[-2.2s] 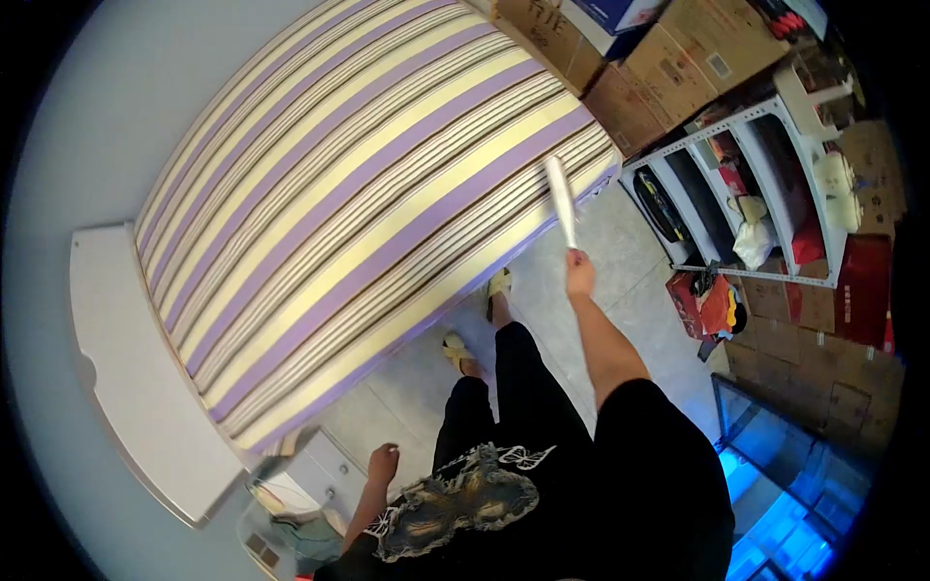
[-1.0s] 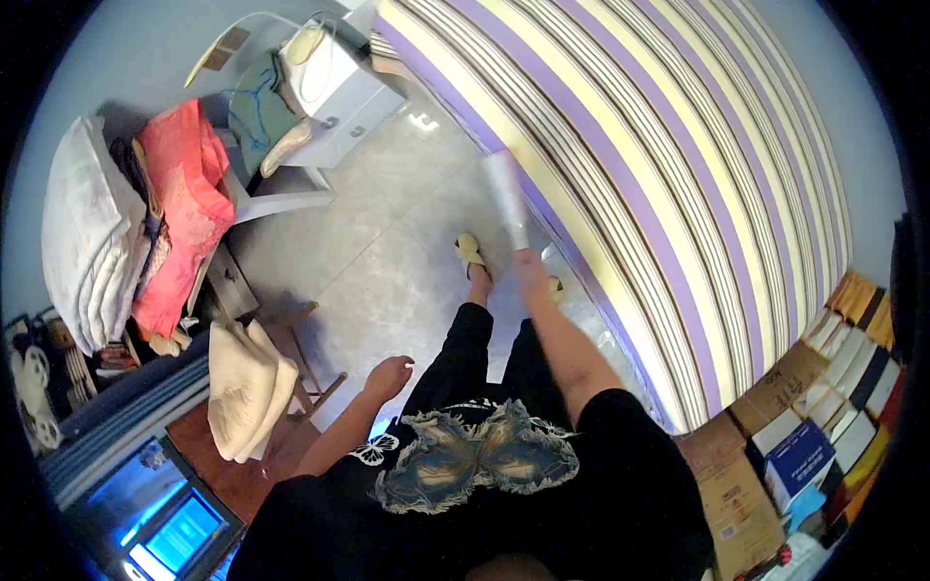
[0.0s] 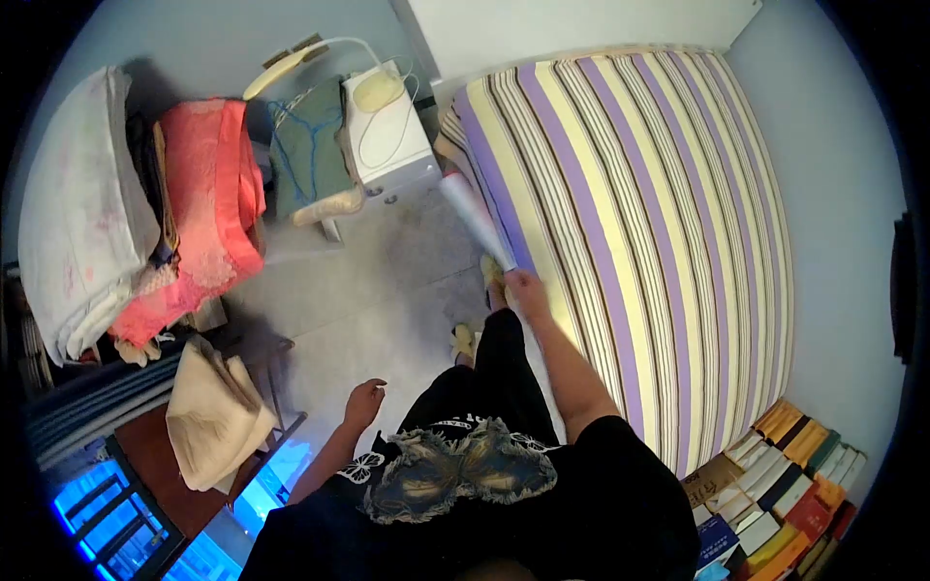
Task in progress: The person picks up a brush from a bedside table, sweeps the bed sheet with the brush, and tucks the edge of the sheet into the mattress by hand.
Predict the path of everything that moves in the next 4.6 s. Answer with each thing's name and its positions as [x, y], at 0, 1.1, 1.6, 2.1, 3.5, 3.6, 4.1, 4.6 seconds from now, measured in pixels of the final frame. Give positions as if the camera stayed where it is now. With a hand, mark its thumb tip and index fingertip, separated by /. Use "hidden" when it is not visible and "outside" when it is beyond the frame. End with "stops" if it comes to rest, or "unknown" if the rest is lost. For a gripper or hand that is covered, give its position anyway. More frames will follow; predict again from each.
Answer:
white bed brush with pink bristles: [482, 229] [601, 122] [468, 154] [599, 189] [332, 371] [334, 367] [375, 276] [610, 191]
left hand: [382, 393]/[383, 386] [422, 255]/[422, 258] [433, 229]/[433, 231] [415, 267]/[415, 270] [370, 481]/[376, 480] [377, 479]/[383, 479] [354, 432]/[360, 430] [350, 366]/[358, 359]
right hand: [513, 276]/[514, 276] [599, 149]/[597, 158] [504, 164]/[504, 169] [590, 215]/[587, 221] [357, 388]/[362, 379] [361, 385]/[366, 377] [407, 326]/[418, 319] [588, 200]/[588, 200]

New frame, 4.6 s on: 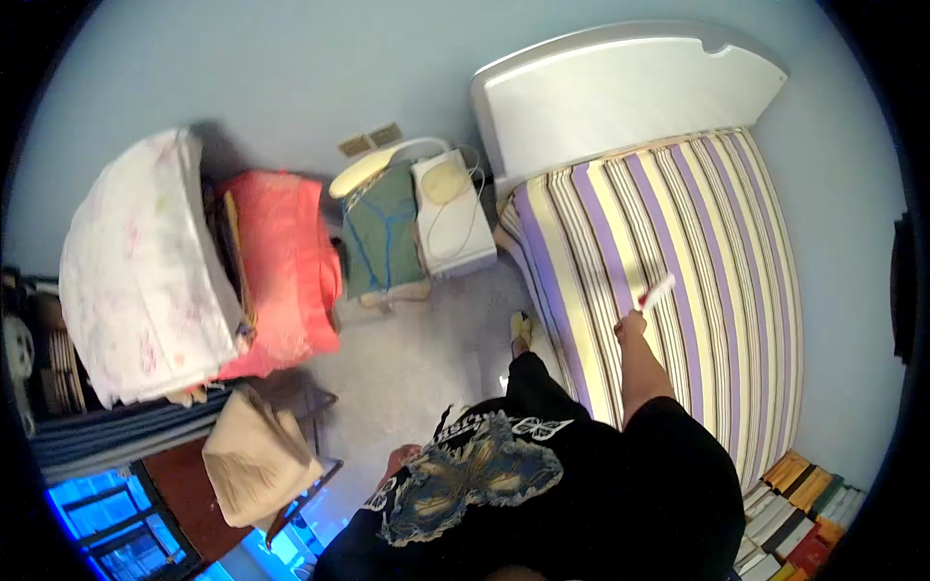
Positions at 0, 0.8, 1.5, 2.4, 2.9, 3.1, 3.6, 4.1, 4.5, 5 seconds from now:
white bed brush with pink bristles: [651, 299] [498, 235] [433, 195] [451, 193] stops
purple and yellow striped bed sheet: [671, 283] [671, 283] [671, 283] [643, 240] [637, 239] [635, 234] [632, 230] [639, 232] [633, 234] [622, 232]
left hand: [417, 449]/[423, 442] [430, 350]/[430, 348] [389, 349]/[391, 348] [522, 189]/[518, 188] [522, 184]/[520, 189] [524, 184]/[521, 184] [544, 182]/[541, 171] [552, 189]/[553, 170] stops
right hand: [632, 310]/[632, 310] [525, 264]/[529, 262] [447, 227]/[448, 213] [579, 168]/[579, 166] [570, 174]/[572, 166] [573, 169]/[574, 164] [566, 173]/[567, 165] [565, 177]/[564, 174] [562, 181]/[563, 174] [560, 183]/[558, 170]

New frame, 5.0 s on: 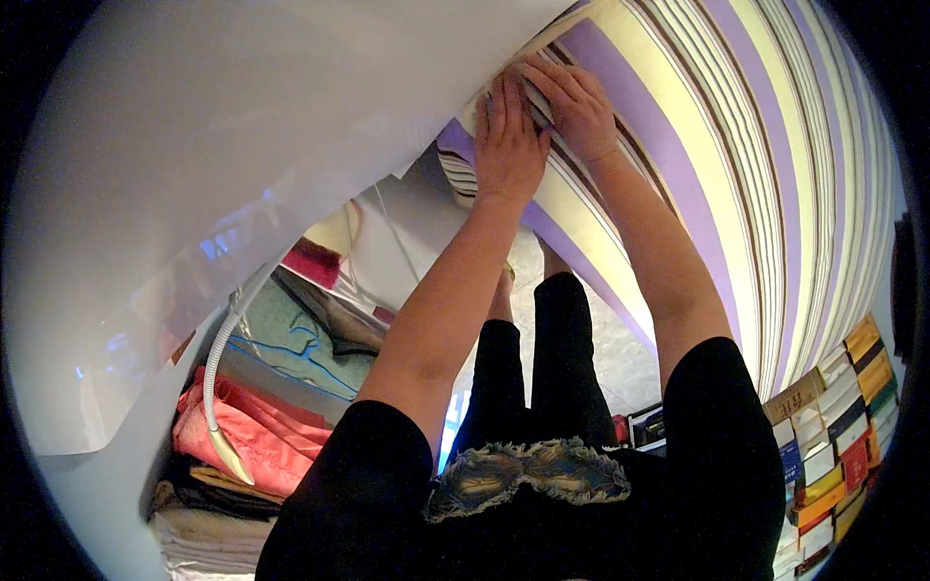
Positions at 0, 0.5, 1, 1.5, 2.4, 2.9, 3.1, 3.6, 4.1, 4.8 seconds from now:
purple and yellow striped bed sheet: [719, 182] [728, 188] [747, 176] [756, 167] [769, 309] stops
left hand: [549, 129]/[517, 80] [549, 133]/[502, 91] [556, 133]/[501, 93] [567, 114]/[552, 59] [515, 399]/[515, 377] [415, 432]/[409, 417] [421, 455]/[416, 446] [477, 453]/[476, 446] [452, 460]/[453, 453] [447, 467]/[450, 459]
right hand: [550, 94]/[530, 64] [531, 89]/[520, 68] [593, 33]/outside [575, 18]/outside [568, 376]/[562, 362] [641, 380]/[640, 375] [630, 380]/[623, 367] [673, 366]/[666, 359] [556, 404]/[549, 394] [394, 276]/[401, 249]

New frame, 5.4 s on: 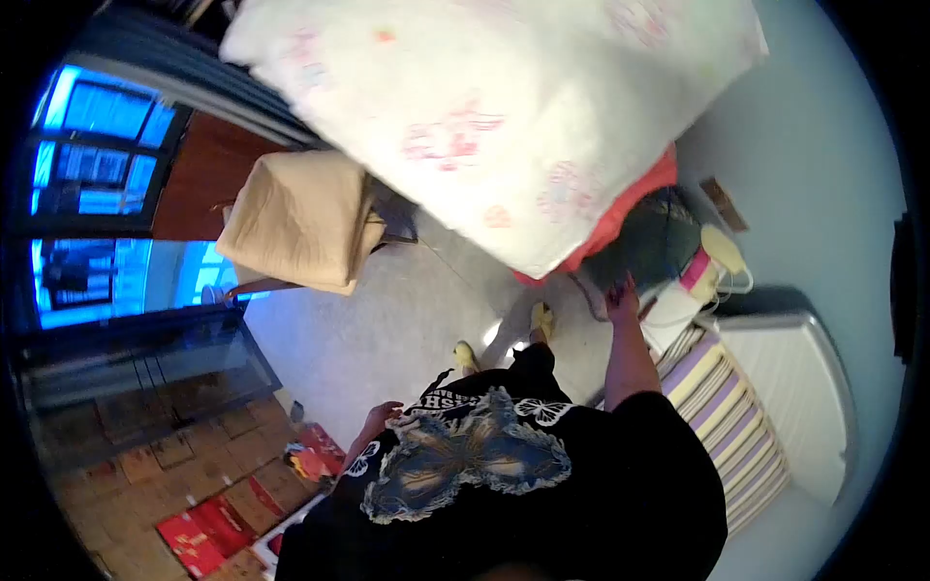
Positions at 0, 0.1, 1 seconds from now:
blue wire clothes hanger: [639, 247] [638, 255] [422, 408]
left hand: [398, 412]/[402, 404] [403, 406]/[404, 398] [370, 417]/[373, 414]
right hand: [628, 277]/[626, 270] [633, 292]/[632, 282] [505, 411]/[502, 406]

